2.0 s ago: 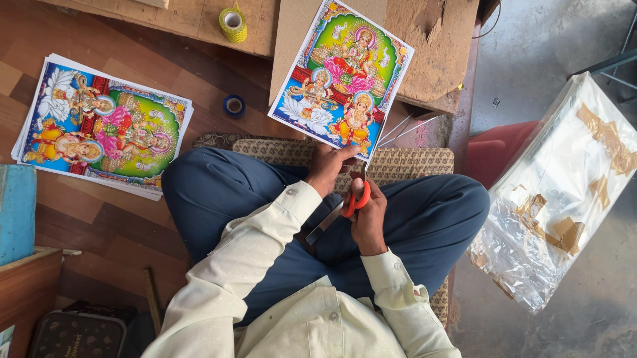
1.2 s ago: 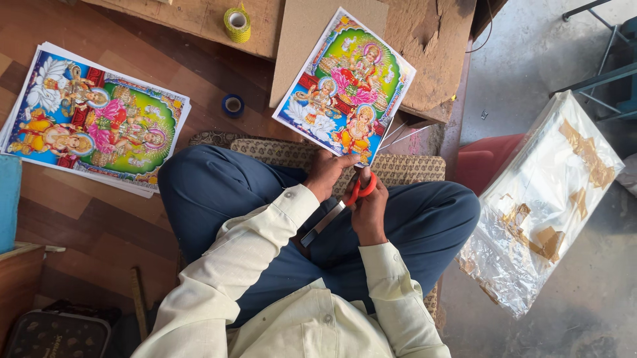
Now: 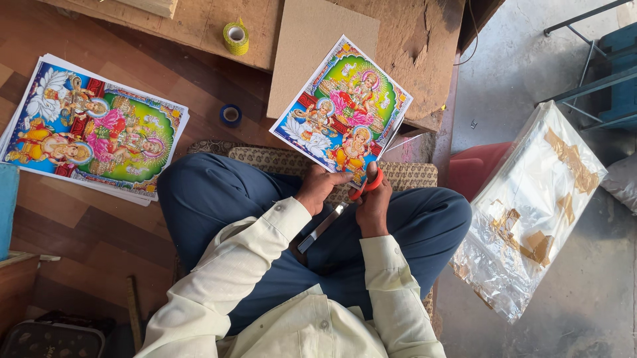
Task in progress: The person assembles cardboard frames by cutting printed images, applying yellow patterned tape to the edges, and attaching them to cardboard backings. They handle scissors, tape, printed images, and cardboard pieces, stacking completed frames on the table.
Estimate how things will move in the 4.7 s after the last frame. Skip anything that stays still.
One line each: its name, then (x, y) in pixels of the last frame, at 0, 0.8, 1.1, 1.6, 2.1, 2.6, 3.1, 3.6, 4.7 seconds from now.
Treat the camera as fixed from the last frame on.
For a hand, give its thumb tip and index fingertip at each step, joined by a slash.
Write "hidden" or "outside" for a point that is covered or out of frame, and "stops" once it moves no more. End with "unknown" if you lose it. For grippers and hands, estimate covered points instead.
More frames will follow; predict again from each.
colorful deity print: (341, 111) (341, 120) (342, 119) (340, 122) (330, 106) (328, 97) (324, 80) (319, 82) (325, 66)
orange-handled scissors: (376, 166) (382, 160) (382, 160) (386, 151) (386, 161) (362, 183) (353, 191) (311, 240) (310, 234)
left hand: (350, 175)/(351, 161) (346, 182)/(347, 168) (347, 181)/(348, 167) (343, 184)/(345, 170) (316, 160)/(312, 154) (324, 154)/(325, 157) (338, 139)/(341, 139) (351, 151)/(354, 156) (276, 119)/(280, 85)
right hand: (376, 163)/(364, 174) (381, 156)/(371, 165) (381, 157)/(372, 165) (384, 148)/(374, 157) (379, 156)/(376, 158) (350, 188)/(349, 183) (342, 194)/(340, 189) (302, 258)/(317, 240) (344, 141)/(357, 118)

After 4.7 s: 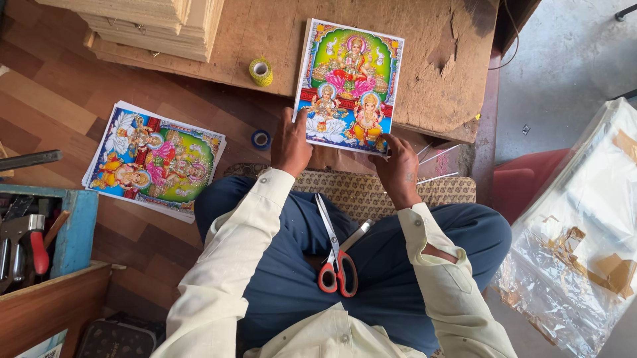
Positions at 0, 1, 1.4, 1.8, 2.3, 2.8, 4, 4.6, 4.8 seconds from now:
colorful deity print: (348, 87) (348, 85) (349, 84) (349, 86) (347, 85) (348, 85) (377, 134) (347, 105) (351, 111)
left hand: (303, 140)/(305, 109) (312, 144)/(306, 110) (313, 143)/(305, 110) (312, 142)/(303, 110) (311, 143)/(302, 112) (312, 144)/(304, 112) (319, 145)/(328, 143) (323, 155)/(325, 157) (334, 163)/(338, 162)
right hand: (371, 157)/(383, 134) (369, 154)/(383, 132) (369, 154)/(385, 131) (369, 153)/(382, 131) (371, 154)/(389, 134) (374, 153)/(387, 139) (415, 170)/(418, 159) (333, 252)/(340, 241) (332, 278)/(344, 255)

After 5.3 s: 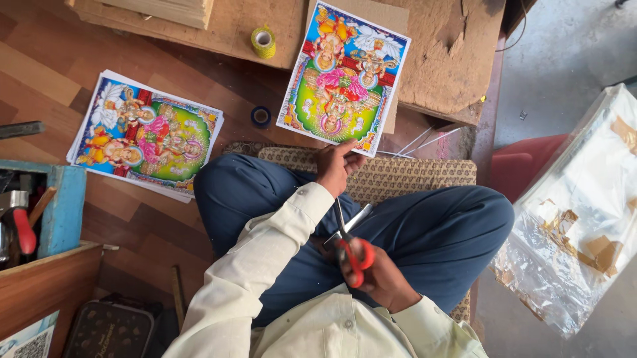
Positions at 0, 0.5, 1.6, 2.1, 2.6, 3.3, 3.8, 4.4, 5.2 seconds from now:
colorful deity print: (344, 79) (350, 86) (351, 89) (351, 88) (360, 92) (366, 96) (366, 95) (369, 99) (371, 103)
orange-handled scissors: (345, 241) (376, 198) (374, 197) (375, 200) (384, 187) (390, 181) (390, 178) (398, 169) (411, 153)
left hand: (353, 141)/(356, 140) (373, 146)/(372, 142) (372, 150)/(372, 147) (373, 151)/(373, 147) (379, 158)/(378, 154) (381, 164)/(378, 157) (382, 164)/(378, 156) (383, 167)/(378, 156) (383, 167)/(380, 150)
right hand: (354, 240)/(343, 250) (379, 202)/(363, 201) (367, 202)/(364, 193) (365, 205)/(364, 196) (378, 190)/(369, 187) (388, 177)/(378, 185) (390, 178)/(379, 181) (398, 168)/(387, 176) (409, 152)/(399, 162)

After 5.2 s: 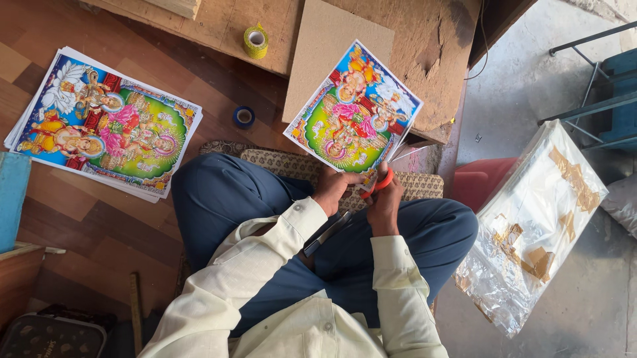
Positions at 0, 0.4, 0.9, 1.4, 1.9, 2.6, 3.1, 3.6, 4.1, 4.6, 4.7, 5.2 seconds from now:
colorful deity print: (353, 114) (354, 117) (353, 122) (350, 126) (328, 99) (338, 111) (341, 110) (331, 110) stops
orange-handled scissors: (387, 165) (391, 162) (397, 154) (399, 153) (412, 170) (400, 170) (368, 222) (364, 216) stops
left hand: (361, 177)/(359, 160) (362, 180)/(360, 170) (360, 182)/(361, 171) (354, 186)/(354, 179) (375, 201)/(372, 204) (308, 138)/(308, 139) (349, 166)/(350, 167) (355, 168)/(358, 168) stops
right hand: (386, 163)/(376, 173) (390, 159)/(378, 168) (395, 153)/(385, 161) (397, 150)/(387, 158) (404, 160)/(399, 167) (391, 165)/(389, 166) (370, 229)/(352, 223) (365, 221)/(348, 217) (358, 221)/(349, 215) (360, 220)/(349, 213) (358, 220)/(348, 214) (354, 222)/(348, 215)

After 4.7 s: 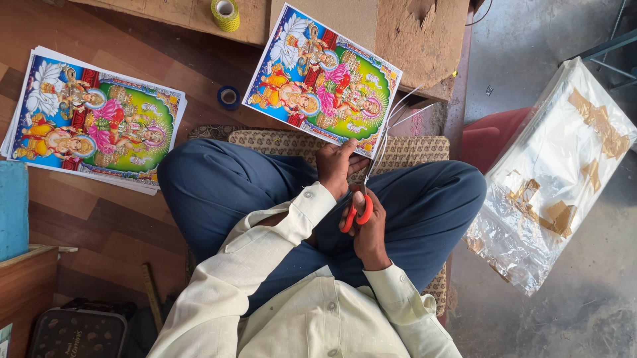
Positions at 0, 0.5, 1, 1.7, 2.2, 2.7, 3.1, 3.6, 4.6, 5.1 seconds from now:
orange-handled scissors: (363, 186) (362, 187) (367, 179) (373, 169) (376, 160) (382, 152) (382, 153) (385, 145) (359, 194) (322, 202)
left hand: (353, 141)/(357, 140) (354, 141)/(357, 141) (355, 143)/(360, 145) (357, 143)/(360, 144) (356, 143)/(359, 142) (356, 143)/(360, 144) (356, 145)/(359, 143) (354, 146)/(357, 147) (332, 139)/(333, 130) (320, 132)/(320, 110)
right hand: (359, 192)/(350, 187) (355, 195)/(350, 188) (360, 184)/(351, 183) (368, 168)/(357, 171) (372, 158)/(362, 166) (378, 150)/(367, 160) (378, 150)/(368, 162) (380, 143)/(372, 154) (348, 202)/(355, 192) (305, 236)/(301, 211)

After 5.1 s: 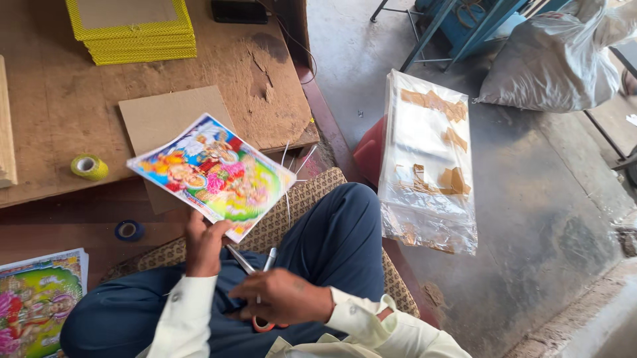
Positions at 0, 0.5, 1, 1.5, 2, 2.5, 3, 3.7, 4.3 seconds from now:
colorful deity print: (214, 177) (210, 181) (213, 117) (195, 146) (192, 144) (194, 142) (193, 138) (178, 141) (186, 146)
left hand: (225, 218)/(217, 200) (146, 192)/(153, 188) (175, 114)/(137, 84) (177, 211)/(168, 180) (184, 213)/(164, 181) (184, 208)/(155, 175) (192, 202)/(153, 171) (164, 209)/(121, 188) (142, 207)/(137, 208)
right hand: (248, 319)/(234, 297) (254, 171)/(251, 140) (264, 141)/(261, 137) (246, 180)/(260, 160) (251, 190)/(251, 170) (251, 187)/(254, 167) (253, 176)/(257, 156) (424, 240)/(428, 237) (465, 254)/(461, 257)

